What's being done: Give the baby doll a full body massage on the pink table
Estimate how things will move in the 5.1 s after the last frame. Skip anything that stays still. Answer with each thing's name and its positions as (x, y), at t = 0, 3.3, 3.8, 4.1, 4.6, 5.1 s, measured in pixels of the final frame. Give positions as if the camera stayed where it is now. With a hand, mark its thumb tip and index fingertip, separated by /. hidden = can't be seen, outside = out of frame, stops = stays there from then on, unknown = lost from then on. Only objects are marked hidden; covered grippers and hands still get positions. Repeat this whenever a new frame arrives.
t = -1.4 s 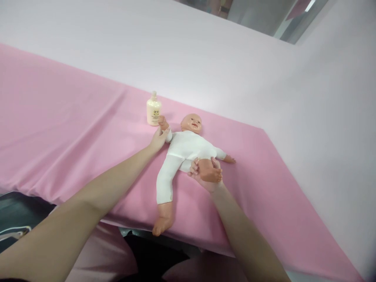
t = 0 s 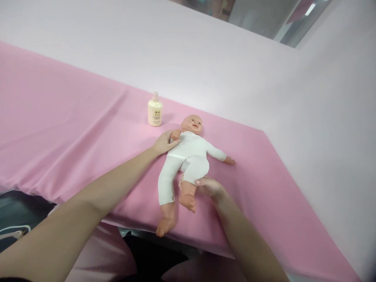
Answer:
right hand: (194, 181)/(180, 180) (181, 193)/(170, 185) (183, 190)/(172, 180) (192, 175)/(178, 173) (198, 179)/(182, 182) (199, 213)/(181, 193)

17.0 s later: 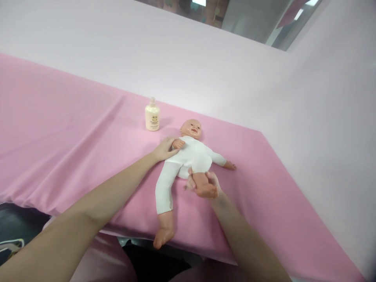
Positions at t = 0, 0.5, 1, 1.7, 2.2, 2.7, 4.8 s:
left hand: (179, 149)/(181, 142) (178, 146)/(178, 140) (169, 134)/(166, 131) (180, 149)/(183, 143) (165, 130)/(164, 130) (171, 135)/(169, 132) (180, 145)/(177, 141)
right hand: (206, 171)/(190, 175) (197, 179)/(183, 183) (194, 221)/(175, 206) (203, 159)/(192, 166) (199, 207)/(179, 206) (200, 213)/(183, 208) (193, 188)/(181, 191)

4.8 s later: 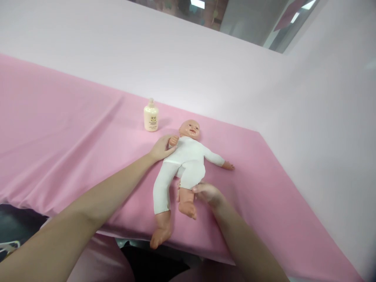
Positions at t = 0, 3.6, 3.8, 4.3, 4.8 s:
right hand: (191, 188)/(179, 191) (176, 205)/(177, 205) (176, 205)/(176, 206) stops

